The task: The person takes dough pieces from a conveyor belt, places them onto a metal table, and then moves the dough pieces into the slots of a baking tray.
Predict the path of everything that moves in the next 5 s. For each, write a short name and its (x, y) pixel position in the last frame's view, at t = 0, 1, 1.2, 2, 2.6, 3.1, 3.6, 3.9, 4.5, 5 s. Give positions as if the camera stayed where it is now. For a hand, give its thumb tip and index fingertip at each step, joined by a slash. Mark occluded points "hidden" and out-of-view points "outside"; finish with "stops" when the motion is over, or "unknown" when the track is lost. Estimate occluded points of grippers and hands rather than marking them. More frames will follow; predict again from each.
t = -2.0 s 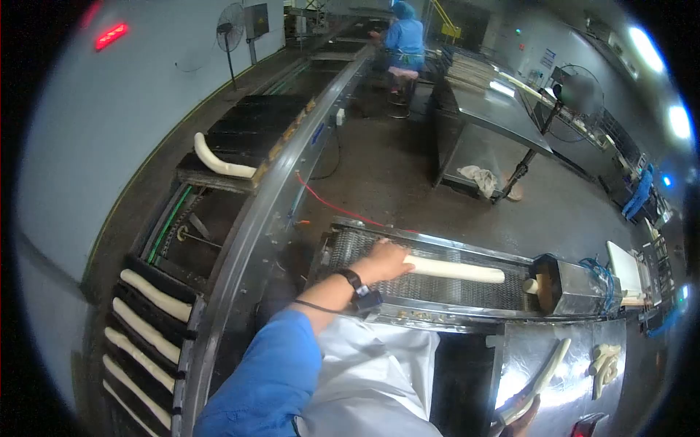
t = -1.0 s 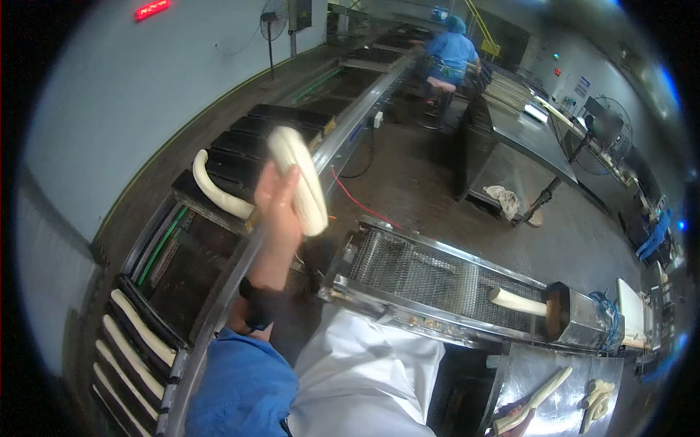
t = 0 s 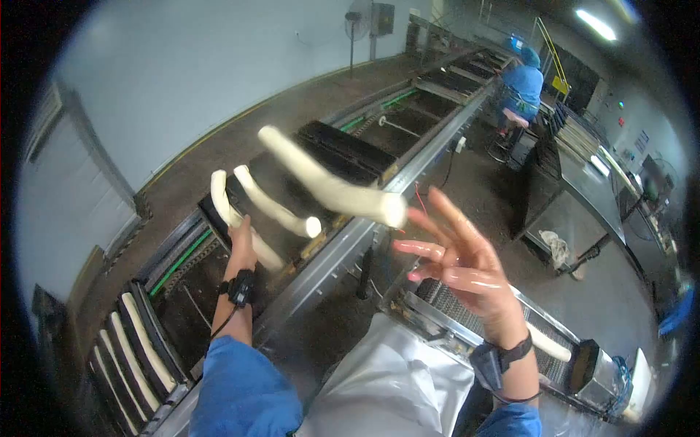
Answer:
long dough piece: (238, 226) (227, 253) (236, 244) (257, 229) (245, 219) stops
long dough piece: (269, 208) (269, 208) (269, 208) (269, 208) (277, 203) (285, 194) (269, 198) stops
long dough piece: (326, 188) (301, 176) (301, 176) (301, 176) (301, 176) (301, 176) (301, 176) (301, 176) (306, 189) (459, 124)
long dough piece: (547, 343) (502, 241) (417, 137) (318, 166) (318, 166) (318, 166) (317, 164) (307, 167) (301, 188) (301, 188)
long dough piece: hidden (562, 359) (562, 359) (543, 351) (433, 126) (356, 144) (356, 144) (356, 144) (356, 144) hidden
long dough piece: hidden hidden hidden hidden hidden (592, 286) (592, 286) (592, 286) (580, 263) (599, 231)
left hand: (247, 216)/(234, 223) (249, 255)/(230, 255) (262, 244)/(241, 243) (276, 222)/(260, 228) (299, 226)/(279, 206) (298, 227)/(297, 198) (344, 170)/(327, 163) (331, 152)/(310, 158) (269, 172)/(263, 173) (488, 144)/(493, 140)
right hand: (445, 273)/(435, 199) (505, 221)/(513, 212) (507, 177)/(512, 128) (524, 344)/(529, 338) (570, 170)/(564, 123) (528, 283)/(528, 265) (538, 275)/(536, 266) (550, 255)/(547, 250) (562, 250)/(565, 241) (597, 245)/(597, 225)

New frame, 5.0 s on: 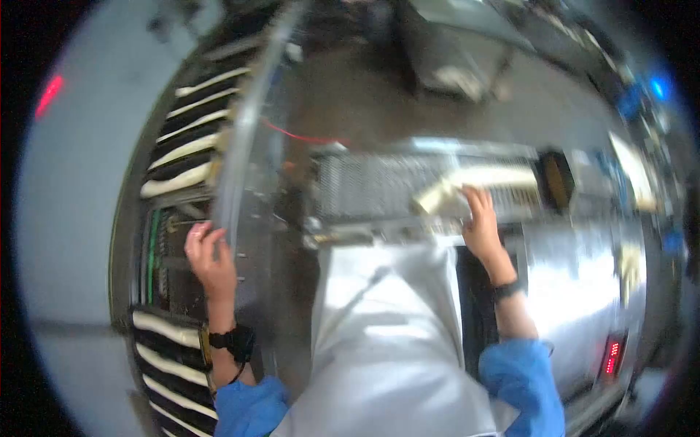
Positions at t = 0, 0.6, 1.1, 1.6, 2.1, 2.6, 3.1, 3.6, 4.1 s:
long dough piece: (472, 178) (432, 147) (416, 139) (377, 128) (358, 107) (386, 76) outside (213, 147) (213, 147)
long dough piece: hidden (556, 168) (556, 168) (556, 168) (556, 168) (501, 134) (464, 116) (423, 105) (279, 28)
left hand: (219, 241)/(219, 232) (235, 203)/(237, 193) (337, 145)/(337, 130) (319, 148)/(317, 126) (307, 125)/(313, 122) (355, 87)/(367, 86) outside (275, 100)/(250, 98) (284, 99)/(266, 86)
right hand: (467, 219)/(459, 192) (500, 307)/(507, 288) (530, 220)/(549, 203) (470, 319)/(485, 305) (489, 245)/(488, 242) (450, 147)/(448, 133) (422, 136)/(423, 125) (397, 94)/(403, 88) (376, 42)/(377, 8)

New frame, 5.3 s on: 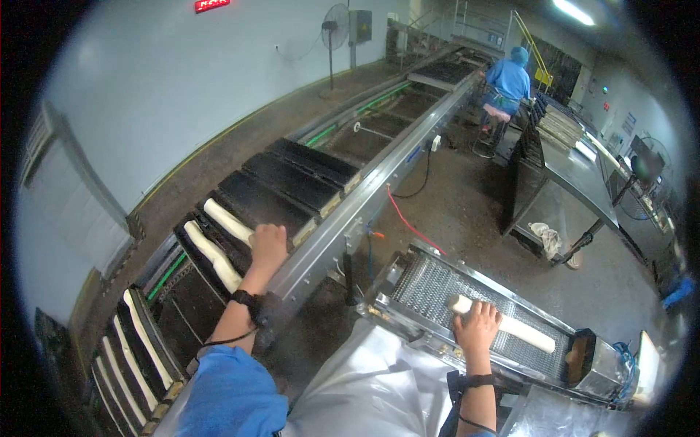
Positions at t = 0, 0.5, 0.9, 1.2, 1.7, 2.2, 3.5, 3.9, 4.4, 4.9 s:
long dough piece: (234, 226) (225, 235) (246, 213) stops
long dough piece: (505, 323) (478, 318) (350, 160) (273, 193) (280, 193) (273, 190) (287, 186) (280, 185) (264, 190) (251, 203)
long dough piece: hidden (547, 351) (547, 351) (547, 351) (533, 344) (455, 177) (306, 172) stops
long dough piece: hidden hidden hidden hidden hidden hidden (548, 345) (541, 345) (531, 258) (304, 165)
left hand: (281, 230)/(279, 230) (280, 231)/(263, 225) (308, 213)/(275, 194) (309, 213)/(290, 190) (318, 210)/(304, 197) (313, 210)/(311, 203) (330, 205)/(315, 206) (327, 206)/(313, 207) (320, 208)/(308, 211) (304, 224)/(293, 225)
right hand: (459, 318)/(479, 302) (448, 299)/(461, 288) (445, 212)/(465, 142) (463, 282)/(471, 247) (515, 343)/(521, 336) (545, 198)/(543, 151) (536, 350)/(547, 336) (521, 346)/(522, 335) (549, 236)/(548, 228) (485, 269)/(506, 234)

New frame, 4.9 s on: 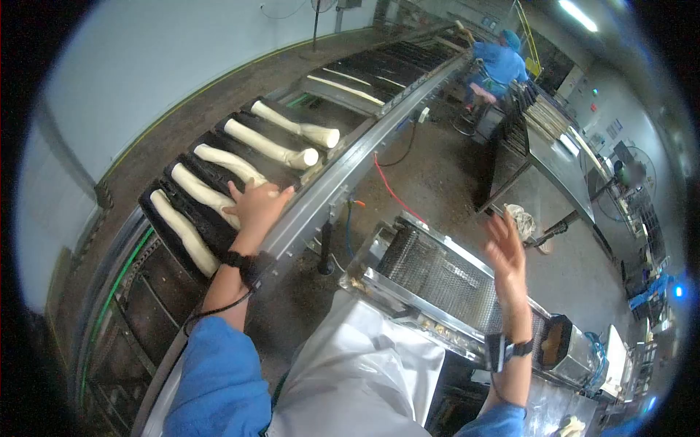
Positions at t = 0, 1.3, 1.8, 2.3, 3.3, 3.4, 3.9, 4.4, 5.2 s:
long dough piece: (234, 164) (174, 252) (174, 252) (174, 252) hidden hidden hidden hidden hidden
long dough piece: (269, 147) (196, 208) (169, 244) (169, 244) hidden hidden hidden hidden hidden
long dough piece: (293, 126) (293, 126) (200, 210) (176, 249) hidden hidden hidden hidden hidden
long dough piece: hidden (529, 330) (517, 323) (501, 317) (522, 434) stops
long dough piece: hidden hidden hidden hidden (541, 332) (541, 332) (532, 325) (522, 398) (535, 415)
left hand: (290, 191)/(276, 191) (233, 202)/(235, 184) (209, 228)/(216, 204) (310, 235)/(321, 231) (342, 202)/(347, 194) (339, 202)/(345, 193) (343, 200)/(348, 194) (342, 201)/(345, 196) (312, 232)/(313, 221)
right hand: (489, 249)/(508, 215) (503, 326)/(515, 309) (498, 322)/(506, 308) (481, 316)/(486, 303) (514, 400)/(519, 398) (520, 374)/(526, 369) (505, 314)/(509, 305) outside (534, 418)/(546, 413)

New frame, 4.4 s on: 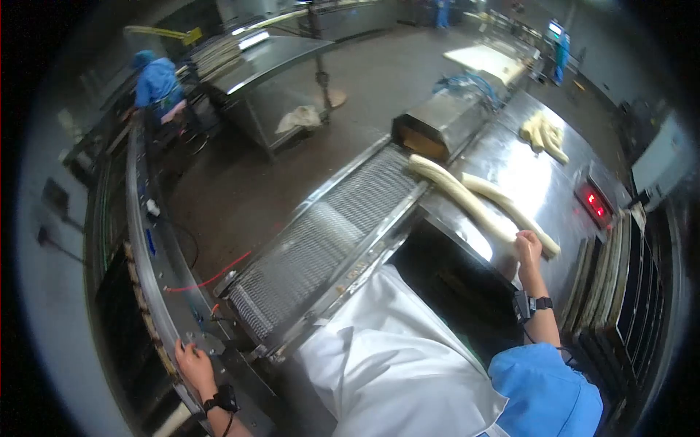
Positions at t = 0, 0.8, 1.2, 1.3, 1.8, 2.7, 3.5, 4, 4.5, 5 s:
long dough piece: (514, 210) (520, 197) (521, 197) (521, 197) (523, 197) (511, 186) (500, 181) (492, 176) (489, 172) (485, 167)
long dough piece: (468, 201) (498, 184) (506, 193) (508, 195) (518, 208) (501, 192) (488, 189) (486, 187) (481, 182) (477, 178)
long dough piece: hidden (420, 154) (420, 154) (420, 154) (420, 154) (347, 205) (254, 295) outside outside outside
left hand: (196, 353)/(192, 348) (219, 390)/(210, 386) unknown
right hand: (518, 238)/(517, 235) (500, 189)/(502, 172) unknown

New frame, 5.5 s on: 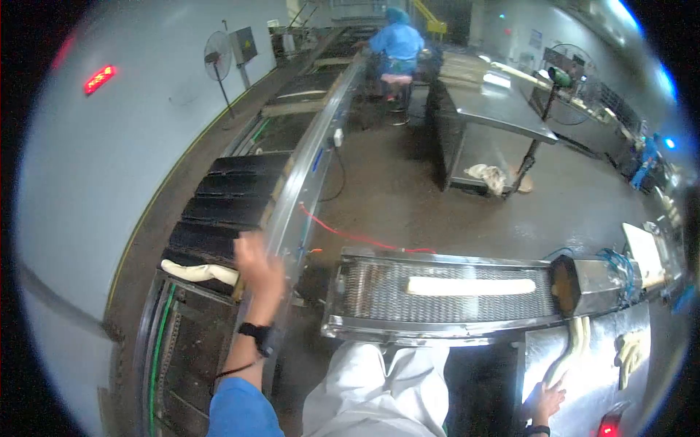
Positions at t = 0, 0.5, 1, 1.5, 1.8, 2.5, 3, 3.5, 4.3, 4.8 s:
long dough piece: (581, 352) (579, 357) (576, 357) (538, 374) (354, 327) (164, 309) (156, 337) (154, 359) (139, 326) (143, 339)
long dough piece: (570, 352) (567, 354) (564, 355) (527, 371) (364, 345) (148, 384) stops
long dough piece: (470, 287) (445, 298) (395, 329) (159, 324) (167, 334) (157, 417) (157, 417) (157, 417) (157, 417) hidden
long dough piece: hidden (532, 281) (532, 281) (532, 281) (532, 281) (486, 276) (422, 279) (144, 346) (157, 303) (157, 303)
long dough piece: hidden hidden hidden hidden hidden hidden (460, 359) (460, 359) (502, 226) (518, 197)
left hand: (276, 257)/(257, 239) (432, 305)/(429, 286) (384, 322)/(377, 312) (179, 322)/(178, 305) (187, 340)/(183, 335) (196, 363)/(170, 348) (196, 355)/(177, 340) (183, 360)/(167, 360) (172, 330)/(162, 323) (295, 222)/(297, 219)
right hand: (545, 387)/(568, 375) (540, 389)/(563, 377) (537, 389)/(559, 376) (561, 363)/(563, 346) (503, 346)/(477, 291) (431, 294)/(438, 275) (384, 295)/(390, 276) (203, 380)/(208, 267) (462, 230)/(462, 212) (501, 202)/(505, 195)

